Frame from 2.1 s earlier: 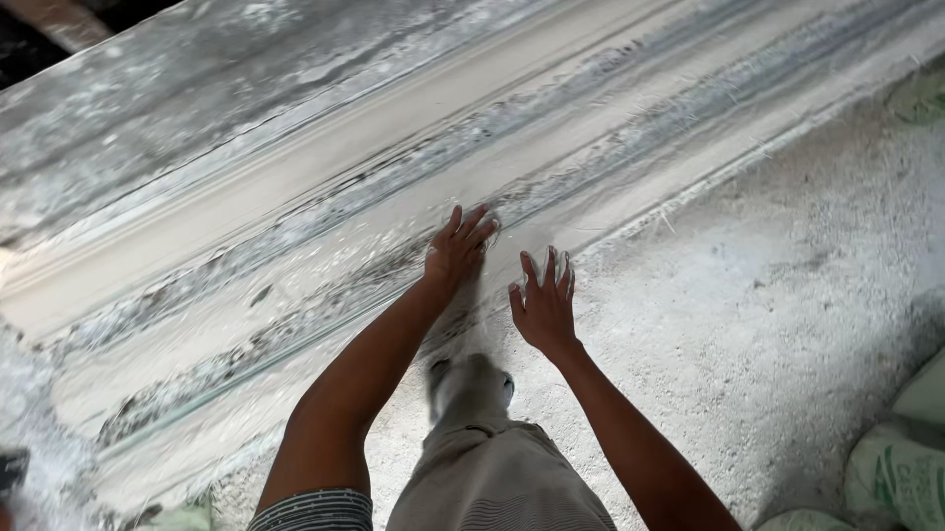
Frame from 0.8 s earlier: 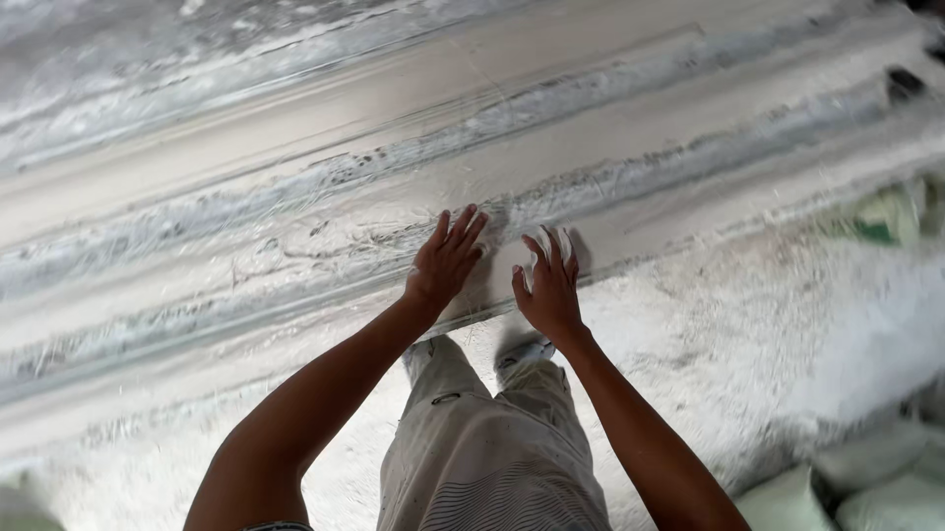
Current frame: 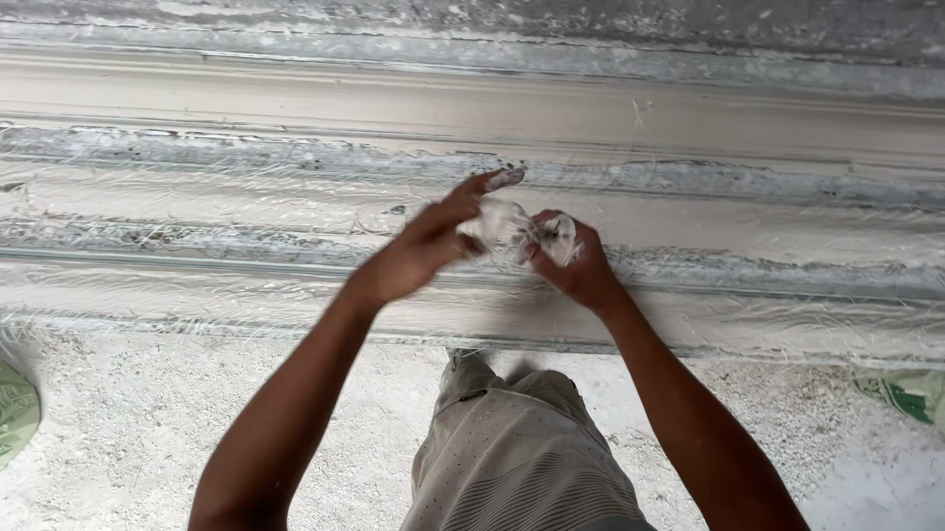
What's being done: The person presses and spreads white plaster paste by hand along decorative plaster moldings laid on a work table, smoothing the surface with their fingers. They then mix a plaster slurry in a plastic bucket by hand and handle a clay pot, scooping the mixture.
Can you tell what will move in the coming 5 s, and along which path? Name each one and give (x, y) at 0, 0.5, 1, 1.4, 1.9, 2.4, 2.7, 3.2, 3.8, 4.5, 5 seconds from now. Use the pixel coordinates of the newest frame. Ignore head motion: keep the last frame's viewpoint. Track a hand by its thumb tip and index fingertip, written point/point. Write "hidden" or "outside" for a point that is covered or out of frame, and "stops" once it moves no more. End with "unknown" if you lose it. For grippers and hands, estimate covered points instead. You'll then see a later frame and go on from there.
clump of plaster-soaked white fibers: (520, 232) (406, 207) (422, 220) (511, 199) (425, 223) (426, 231) (426, 231) (426, 231) (426, 231) hidden hidden
left hand: (483, 236)/(507, 229) (347, 193)/(338, 196) (386, 215)/(399, 205) (497, 179)/(491, 196) (370, 203)/(369, 202) (418, 284)/(437, 275) (377, 286)/(404, 279) (475, 298)/(510, 289) (636, 303)/(672, 288) (837, 303)/(871, 290) (930, 310)/outside
right hand: (527, 254)/(527, 225) (493, 210)/(487, 201) (543, 235)/(540, 207) (493, 206)/(502, 192) (512, 222)/(500, 208) (535, 318)/(529, 282) (476, 336)/(487, 289) (581, 332)/(611, 301) (668, 334)/(703, 314) (851, 358)/(871, 347) outside/(917, 369)

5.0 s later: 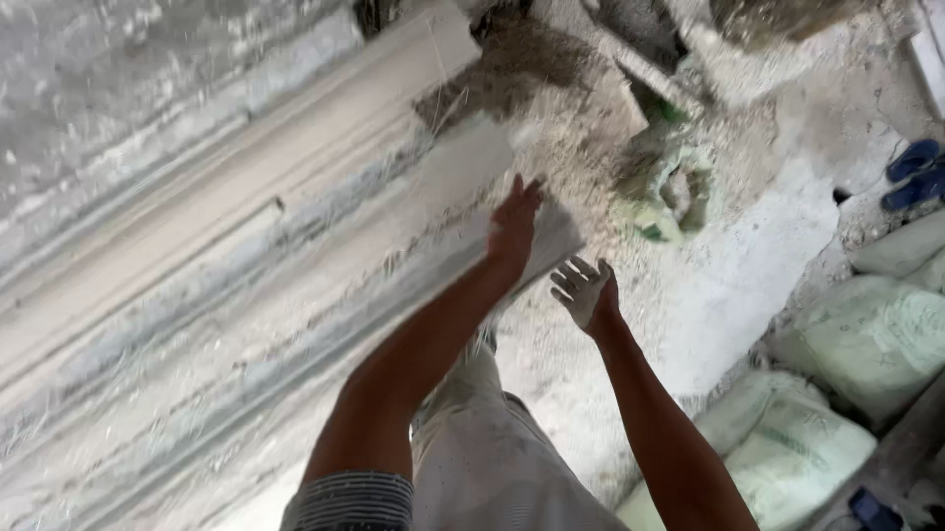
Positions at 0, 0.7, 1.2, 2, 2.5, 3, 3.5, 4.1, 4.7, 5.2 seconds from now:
left hand: (515, 223)/(546, 192) (576, 160)/(601, 131) (433, 306)/(413, 298) (556, 224)/(541, 204) (531, 238)/(532, 235) (448, 292)/(438, 300) (541, 258)/(514, 251) (539, 280)/(528, 273) (512, 312)/(487, 308) (430, 364)/(405, 365)
right hand: (602, 261)/(571, 258) (611, 143)/(610, 118) (558, 216)/(533, 202) (553, 210)/(541, 207) (577, 197)/(559, 179) (534, 238)/(513, 219) (535, 234)/(515, 218) (541, 232)/(515, 214) (487, 294)/(443, 285) (394, 361)/(344, 356)

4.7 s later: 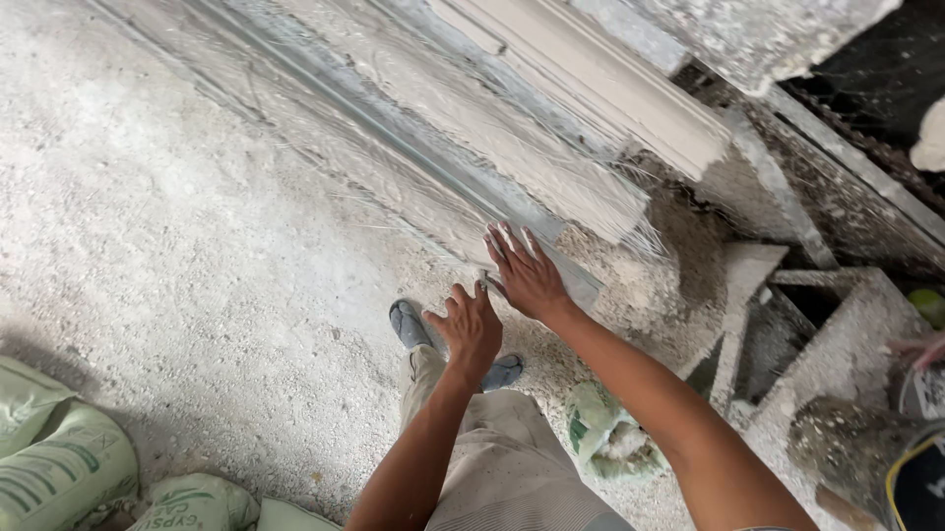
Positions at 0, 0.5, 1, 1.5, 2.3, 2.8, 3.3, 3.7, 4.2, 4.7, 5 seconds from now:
left hand: (482, 310)/(477, 287) (409, 250)/(399, 228) (388, 238)/(379, 214) (341, 191)/(341, 172) (365, 206)/(351, 184) (325, 178)/(312, 152) (274, 147)/(261, 130) (185, 76)/(178, 63) (199, 97)/(213, 94) (200, 110)/(204, 90) (193, 99)/(194, 81)
right hand: (491, 280)/(488, 235) (402, 214)/(395, 166) (407, 184)/(408, 132) (343, 166)/(344, 121) (366, 180)/(357, 137) (323, 148)/(307, 106) (264, 112)/(249, 59) (172, 53)/outside (271, 111)/(263, 64) (322, 157)/(322, 111) (253, 101)/(249, 56)

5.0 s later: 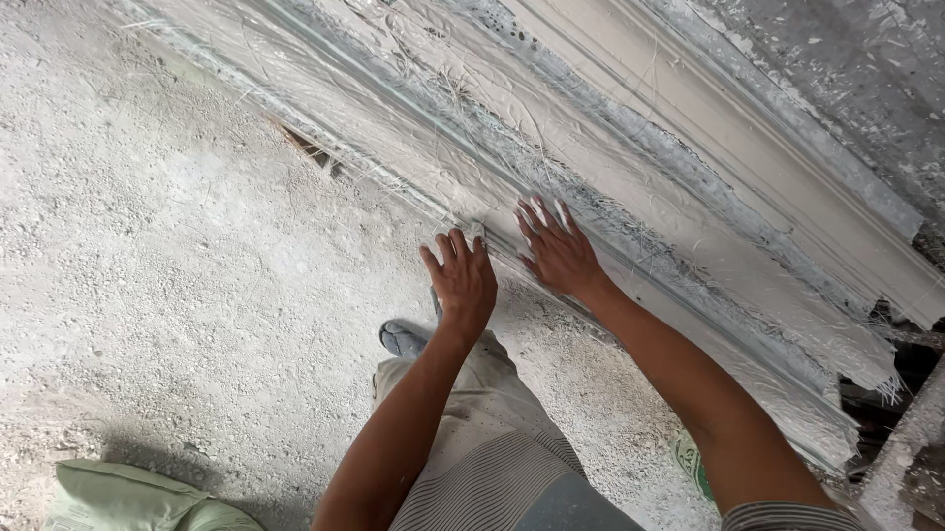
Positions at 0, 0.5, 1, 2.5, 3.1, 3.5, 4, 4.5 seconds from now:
left hand: (479, 266)/(471, 243) (475, 263)/(471, 237) (470, 262)/(467, 238) (472, 261)/(469, 229) (451, 233)/(434, 206) (352, 165)/(331, 138) (215, 76)/(198, 56) outside
right hand: (522, 256)/(522, 213) (652, 303)/(678, 280) (625, 274)/(655, 275) (583, 270)/(583, 233) (452, 202)/(443, 150) (345, 134)/(324, 72) (196, 43)/outside outside

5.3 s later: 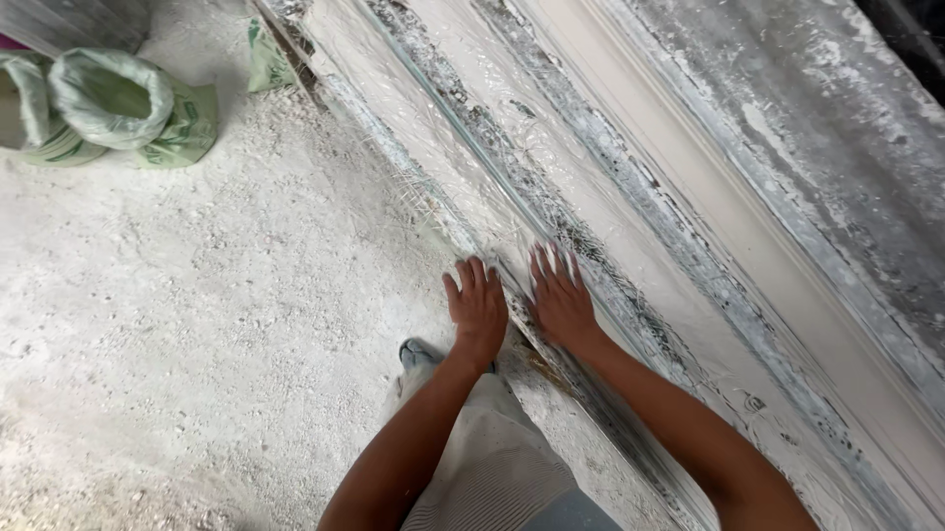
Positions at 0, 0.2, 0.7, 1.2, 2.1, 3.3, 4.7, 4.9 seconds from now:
left hand: (494, 291)/(487, 264) (474, 258)/(462, 237) (404, 158)/(391, 140) (330, 52)/(331, 60) (329, 75)/(322, 75) outside/(397, 4) (617, 239)/(652, 249) (664, 290)/(698, 298)
right hand: (522, 296)/(533, 249) (481, 244)/(493, 195) (405, 141)/(409, 89) (347, 63)/(359, 3) (463, 154)/(465, 148) (431, 39)/(454, 35) (578, 281)/(625, 289) (613, 319)/(660, 328)

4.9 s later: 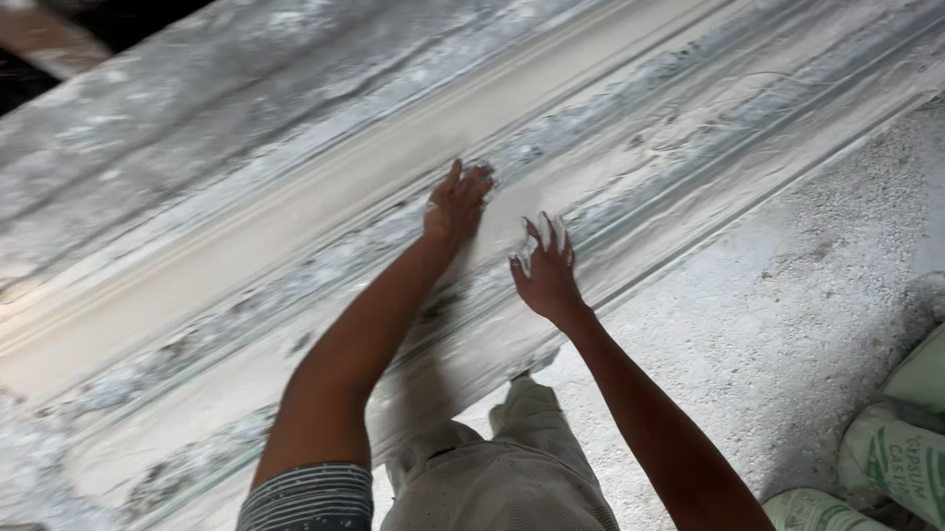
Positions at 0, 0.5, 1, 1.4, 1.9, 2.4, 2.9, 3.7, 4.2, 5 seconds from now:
left hand: (489, 203)/(501, 169) (642, 114)/(654, 88) (788, 27)/(805, 4) outside outside outside outside outside outside outside
right hand: (512, 261)/(527, 219) (676, 188)/(694, 157) (853, 96)/(870, 66) outside outside outside outside outside outside outside

